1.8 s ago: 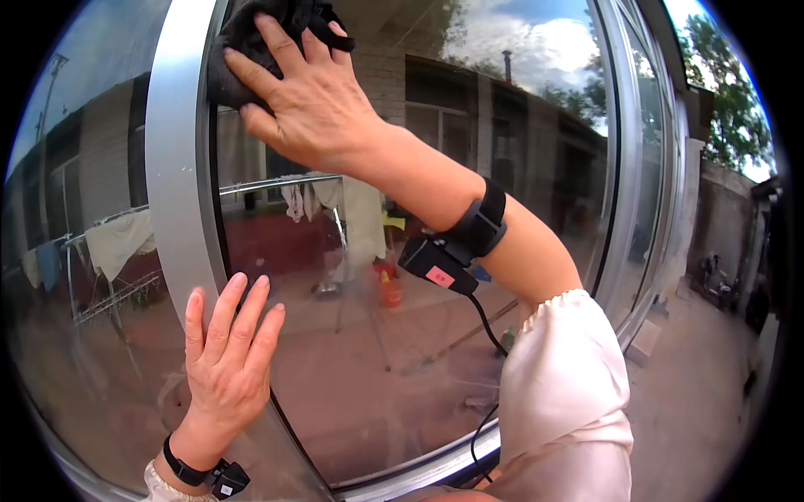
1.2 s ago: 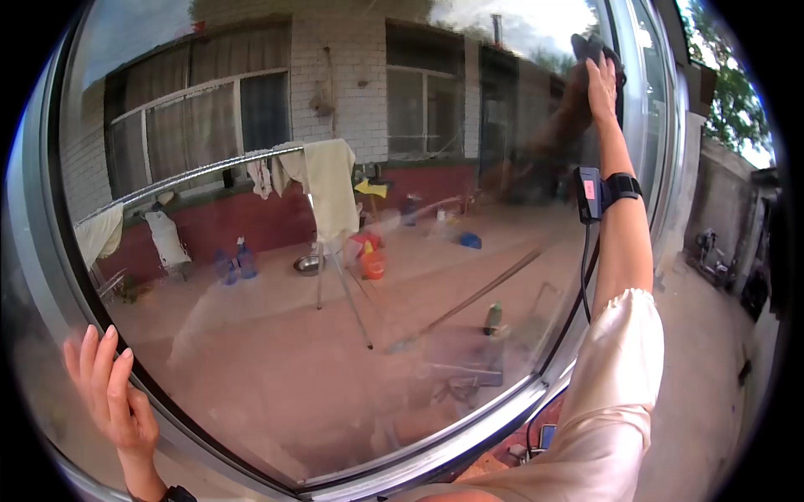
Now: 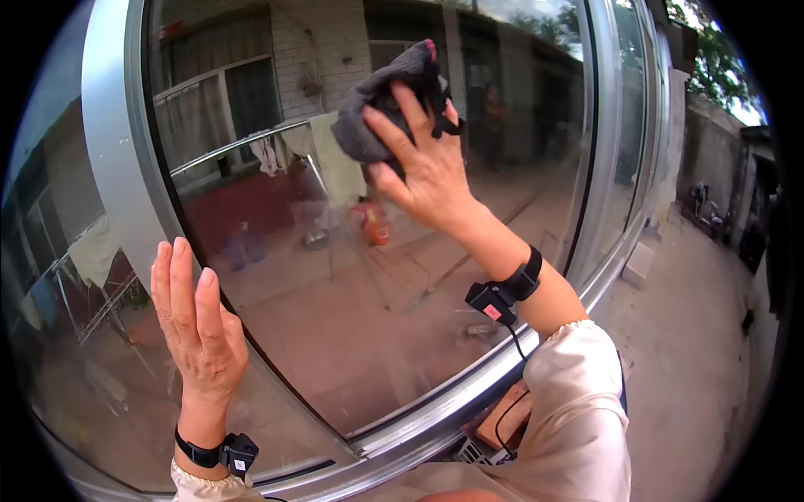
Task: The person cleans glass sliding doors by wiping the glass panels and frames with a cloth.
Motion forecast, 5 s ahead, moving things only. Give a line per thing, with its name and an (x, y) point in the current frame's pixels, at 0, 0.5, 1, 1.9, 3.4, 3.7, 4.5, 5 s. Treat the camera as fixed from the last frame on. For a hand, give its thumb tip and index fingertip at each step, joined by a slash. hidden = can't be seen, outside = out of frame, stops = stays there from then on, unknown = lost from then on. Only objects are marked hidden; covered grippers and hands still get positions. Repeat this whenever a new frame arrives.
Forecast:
dark gray cleaning cloth with black straps: (389, 103) (595, 100) (340, 24) (593, 90) (590, 177) (569, 185) (527, 260) (571, 239)
left hand: (203, 307)/(206, 265) (202, 304)/(199, 253) (209, 308)/(223, 267) (197, 304)/(192, 257) (155, 333)/(146, 319) (164, 323)/(153, 309) (151, 314)/(142, 311) (135, 330)/(128, 330)
right hand: (377, 167)/(367, 117) (581, 89)/(588, 84) (309, 74)/(318, 16) (584, 85)/(592, 77) (582, 171)/(590, 166) (552, 194)/(565, 181) (502, 277)/(517, 256) (565, 233)/(577, 232)

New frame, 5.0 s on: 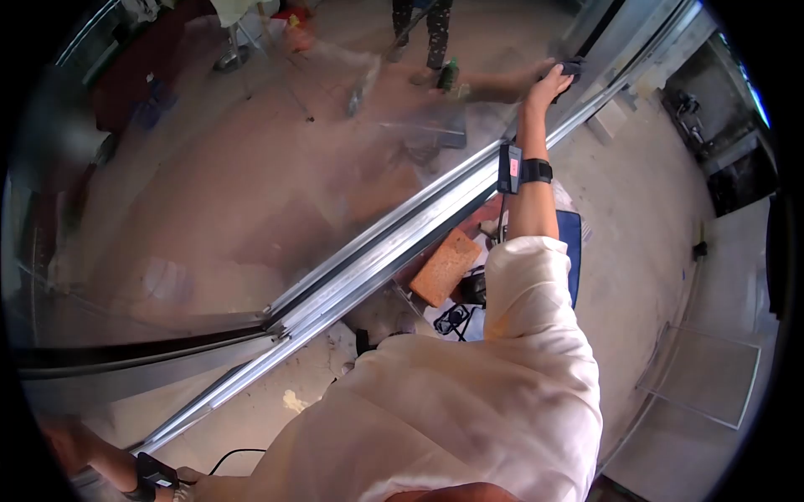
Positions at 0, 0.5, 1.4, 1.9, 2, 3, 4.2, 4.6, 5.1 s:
dark gray cleaning cloth with black straps: (564, 74) (74, 292) (527, 109) (488, 157) (440, 194) (536, 107) hidden (265, 314) outside
right hand: (559, 63)/(573, 68) (85, 330)/(51, 327) (509, 104)/(533, 101) (487, 148)/(490, 150) (432, 186)/(441, 190) (536, 101)/(535, 106) unknown

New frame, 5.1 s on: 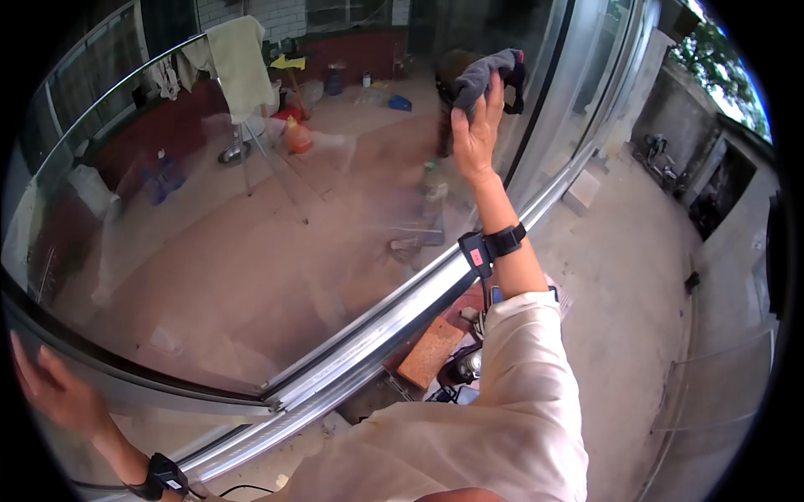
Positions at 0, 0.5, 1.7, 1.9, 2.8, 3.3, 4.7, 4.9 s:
dark gray cleaning cloth with black straps: (486, 78) hidden (309, 371) (282, 393) (436, 283) (294, 400) (200, 470) (184, 486)
right hand: (450, 112)/(468, 79) (544, 61)/(561, 52) (293, 374)/(314, 365) (271, 404)/(279, 391) (428, 287)/(435, 282) (307, 385)/(305, 383) (226, 488)/(200, 437) (196, 493)/(177, 449)

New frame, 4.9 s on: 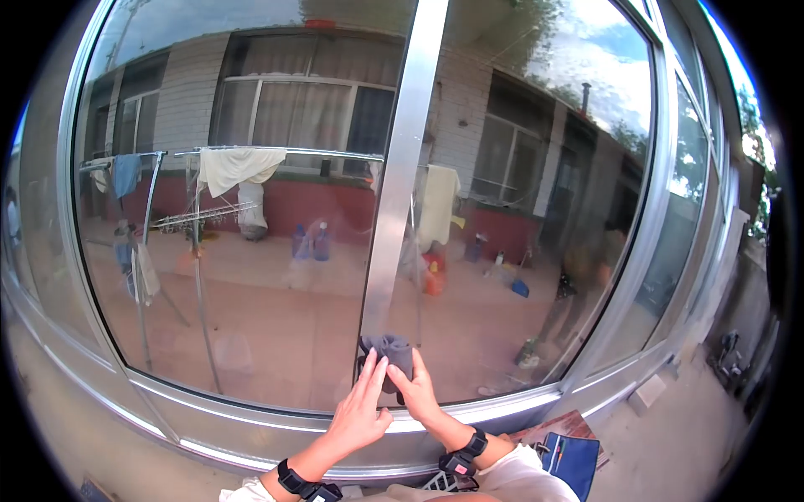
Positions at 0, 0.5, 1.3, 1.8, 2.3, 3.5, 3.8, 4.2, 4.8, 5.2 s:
dark gray cleaning cloth with black straps: (388, 358) (417, 31) (352, 365) (352, 431) (269, 491) (232, 442) (246, 421) (295, 387) (369, 16) (313, 70)
left hand: (384, 408)/(378, 358) (258, 433)/(249, 403) (255, 461)/(253, 437) outside (272, 497)/(274, 494) (218, 439)/(218, 430) (245, 423)/(241, 410) (207, 392)/(209, 368) (124, 313)/(123, 293) (111, 244)/(97, 202)
right hand: (386, 369)/(394, 343) (417, 45)/(424, 17) (362, 363)/(349, 362) (358, 440)/(345, 436) (276, 491)/(275, 483) (223, 430)/(226, 424) (259, 417)/(254, 413) (308, 395)/(306, 385) (343, 19)/(376, 2) (297, 90)/(319, 65)

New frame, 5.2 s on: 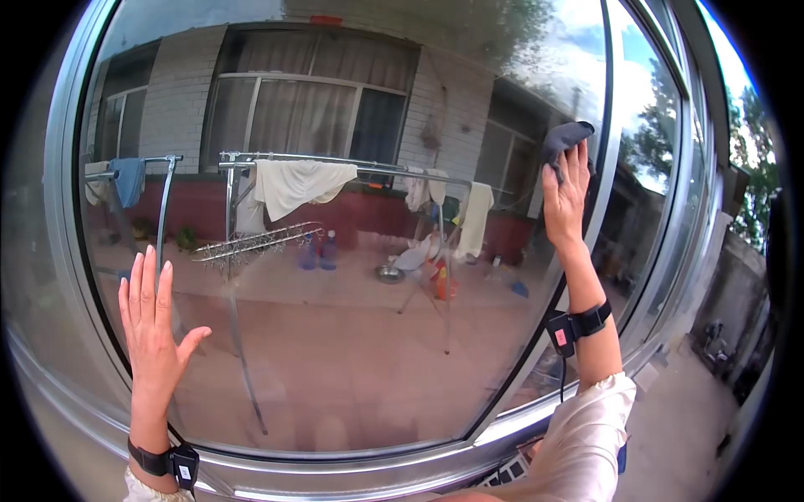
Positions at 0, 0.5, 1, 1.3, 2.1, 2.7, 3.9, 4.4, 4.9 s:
dark gray cleaning cloth with black straps: (568, 143) outside (168, 6) outside outside hidden hidden outside outside
left hand: (198, 331)/(165, 264) (188, 323)/(154, 248) (185, 319)/(154, 248) (112, 230)/(90, 189) (73, 139)/(60, 112) (76, 141)/(68, 109) unknown
right hand: (552, 159)/(563, 134) outside outside outside outside unknown

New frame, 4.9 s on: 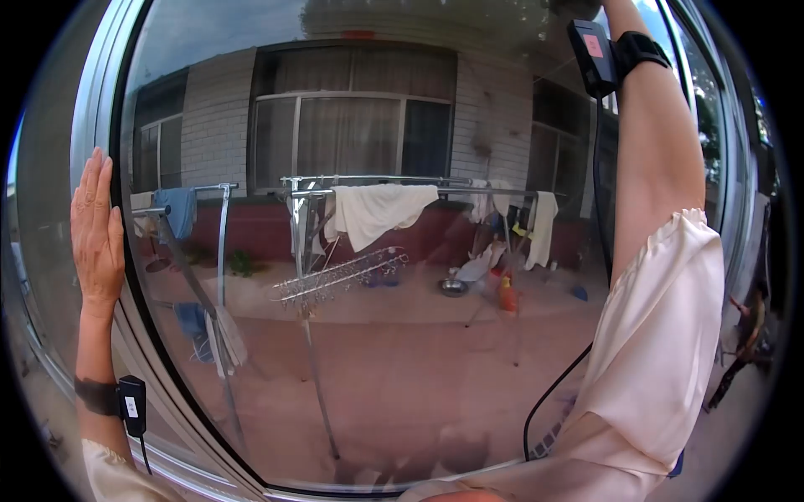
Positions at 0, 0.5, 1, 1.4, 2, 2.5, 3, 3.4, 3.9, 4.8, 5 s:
dark gray cleaning cloth with black straps: outside (659, 28) (644, 41) outside outside (78, 169) outside (112, 79) (241, 7) (167, 240) (167, 285)
left hand: (104, 209)/(107, 161) (101, 209)/(94, 162) (113, 207)/(100, 165) (130, 219)/(107, 170) (137, 231)/(105, 178) (44, 255)/(32, 222) (58, 272)/(46, 246) unknown
right hand: outside (660, 39)/(668, 35) (644, 37)/(651, 32) outside outside (80, 237)/(75, 193) outside (119, 156)/(112, 103) outside unknown

